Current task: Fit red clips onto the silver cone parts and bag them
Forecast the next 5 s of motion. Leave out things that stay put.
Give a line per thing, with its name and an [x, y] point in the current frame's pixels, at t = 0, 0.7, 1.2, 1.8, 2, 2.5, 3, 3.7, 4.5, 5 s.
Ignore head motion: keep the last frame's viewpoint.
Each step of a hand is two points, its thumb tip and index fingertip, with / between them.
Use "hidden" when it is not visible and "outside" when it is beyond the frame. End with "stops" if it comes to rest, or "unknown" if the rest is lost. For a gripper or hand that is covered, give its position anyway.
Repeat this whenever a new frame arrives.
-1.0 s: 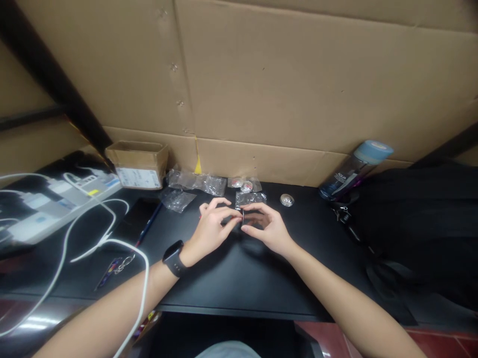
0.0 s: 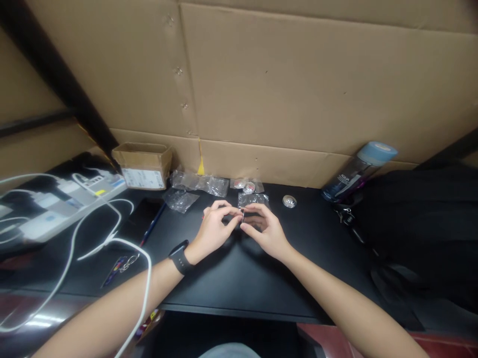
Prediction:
silver cone part: [242, 218] [241, 218] [242, 217] [241, 216] [243, 221] [241, 222] [243, 229] [254, 235] stops
red clip: [240, 217] [239, 217] [238, 214] [236, 215] [243, 219] [247, 221] [249, 228] [257, 233] [259, 229] [263, 230]
left hand: [239, 217]/[242, 217] [238, 218]/[241, 221] [241, 216]/[238, 203] [244, 227]/[243, 210] [247, 232]/[247, 216] [246, 232]/[248, 218] [246, 239]/[248, 226] [248, 252]/[260, 239] [230, 214]/[235, 208] [240, 219]/[247, 211]
right hand: [243, 226]/[247, 209] [241, 229]/[246, 210] [247, 229]/[246, 209] [249, 220]/[247, 217] [247, 222]/[246, 221] [253, 221]/[252, 221] [255, 226]/[254, 227] [260, 229]/[261, 230] [259, 237]/[255, 226] [263, 234]/[262, 231]

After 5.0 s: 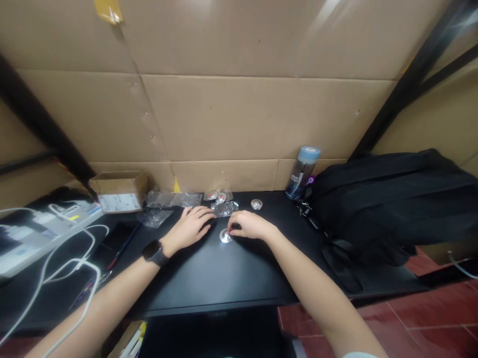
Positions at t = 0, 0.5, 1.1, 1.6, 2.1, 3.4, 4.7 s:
silver cone part: [256, 204] [256, 204] [256, 204] [256, 204] [259, 198] [221, 211] [215, 213]
left hand: [209, 225]/[216, 218] [216, 221]/[221, 216] [195, 210]/[199, 208] [193, 211]/[197, 210] [196, 217]/[197, 218] [221, 214]/[221, 211] [218, 213]/[219, 211]
right hand: [230, 235]/[229, 233] [251, 207]/[247, 202] [256, 207]/[254, 195] [257, 207]/[254, 196] [258, 201]/[254, 193] [222, 208]/[231, 212] [214, 227]/[221, 209]

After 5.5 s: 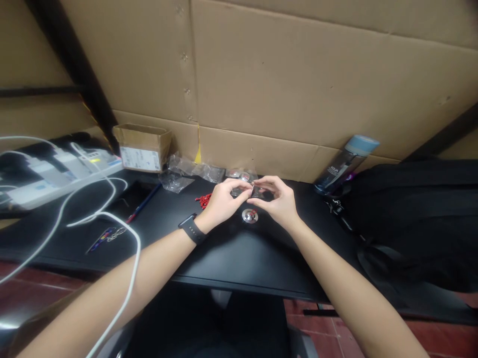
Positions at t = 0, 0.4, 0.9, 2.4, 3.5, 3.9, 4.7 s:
red clip: [249, 190] [246, 193] [245, 194] [226, 217] [226, 217] [229, 213] [251, 193]
left hand: [251, 191]/[252, 189] [255, 196]/[253, 180] [255, 201]/[251, 180] [249, 191]/[247, 179] [230, 204]/[239, 206] [230, 217]/[234, 219] [250, 194]/[254, 191]
right hand: [249, 203]/[258, 183] [247, 201]/[253, 185] [255, 194]/[253, 193] [249, 202]/[247, 186] [254, 200]/[253, 181] [254, 201]/[251, 183] [255, 203]/[256, 180]

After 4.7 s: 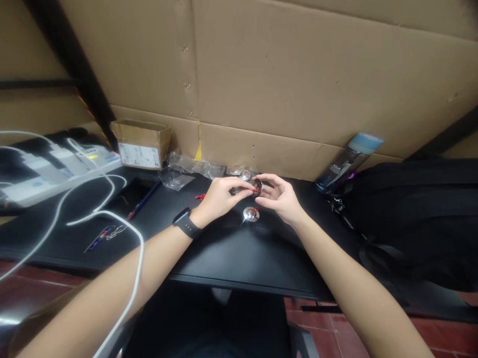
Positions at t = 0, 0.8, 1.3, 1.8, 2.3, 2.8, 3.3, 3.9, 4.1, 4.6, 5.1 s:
left hand: [252, 192]/[256, 190] [253, 193]/[255, 191] [253, 193]/[253, 191] [253, 193]/[251, 191] [251, 191]/[250, 192] [251, 190]/[251, 190] [251, 192]/[249, 184] [249, 193]/[246, 183] [247, 193]/[247, 185] [252, 192]/[246, 183] [251, 192]/[249, 176]
right hand: [257, 202]/[259, 178] [254, 203]/[255, 180] [253, 204]/[253, 181] [252, 205]/[252, 182] [251, 203]/[252, 180] [252, 201]/[254, 178] [250, 201]/[250, 181] [249, 201]/[249, 182] [248, 200]/[249, 182] [249, 204]/[252, 180] [253, 198]/[253, 180]

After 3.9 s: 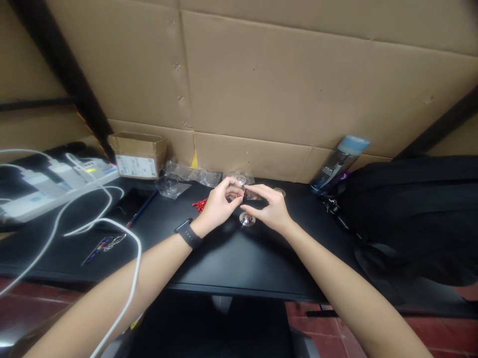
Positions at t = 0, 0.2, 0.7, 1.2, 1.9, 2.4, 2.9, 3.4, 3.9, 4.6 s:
silver cone part: [247, 219] [247, 219] [247, 219] [247, 219] [247, 219] [249, 220] [249, 214] [246, 193] [243, 193] [254, 191]
silver cone part: [244, 194] [244, 195] [245, 194] [245, 192] [242, 196] [268, 211] [268, 212] [249, 192] [246, 193] [257, 191]
red clip: [252, 217] [252, 217] [252, 217] [252, 217] [252, 217] [252, 214] [247, 208] [240, 190] [239, 192] [251, 192]
red clip: [240, 196] [240, 196] [241, 195] [245, 196] [249, 197] [271, 207] [272, 208] [253, 191] [249, 194] [259, 192]
left hand: [243, 199]/[240, 188] [242, 199]/[241, 191] [247, 198]/[241, 189] [245, 197]/[243, 182] [248, 206]/[245, 192] [252, 217]/[255, 210] [251, 210]/[250, 213] [248, 191]/[244, 191] [247, 192]/[243, 192] [243, 203]/[245, 195]
right hand: [243, 206]/[242, 187] [243, 206]/[243, 188] [244, 209]/[246, 185] [247, 203]/[247, 186] [254, 199]/[254, 201] [274, 209]/[276, 209] [273, 211]/[270, 212] [254, 192]/[253, 192] [247, 202]/[246, 192] [254, 200]/[251, 184]

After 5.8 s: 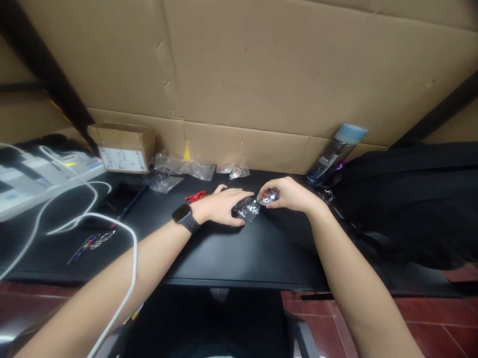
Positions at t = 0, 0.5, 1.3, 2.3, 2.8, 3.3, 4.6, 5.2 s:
silver cone part: [264, 197] [259, 208] [252, 206] [242, 207] [242, 205] [244, 202] [244, 194] [237, 199]
silver cone part: [267, 196] [261, 206] [254, 204] [244, 206] [244, 204] [245, 202] [246, 193] [239, 197]
red clip: [267, 192] [262, 203] [251, 203] hidden hidden [246, 201] [248, 189] [242, 194]
small clear plastic bag: [247, 208] [245, 209] [243, 206] [242, 205] [241, 203] [238, 215] [241, 202] [233, 202]
left hand: [243, 222]/[256, 194] [247, 224]/[254, 197] [251, 222]/[249, 200] [249, 218]/[250, 194] [247, 212]/[247, 189] [238, 199]/[239, 188] [239, 186]/[239, 177] [240, 186]/[239, 176]
right hand: [268, 206]/[260, 198] [262, 217]/[258, 208] [253, 217]/[250, 205] [248, 210]/[247, 204] [251, 215]/[244, 203] [252, 201]/[249, 203] [262, 190]/[258, 193] [245, 193]/[243, 193]

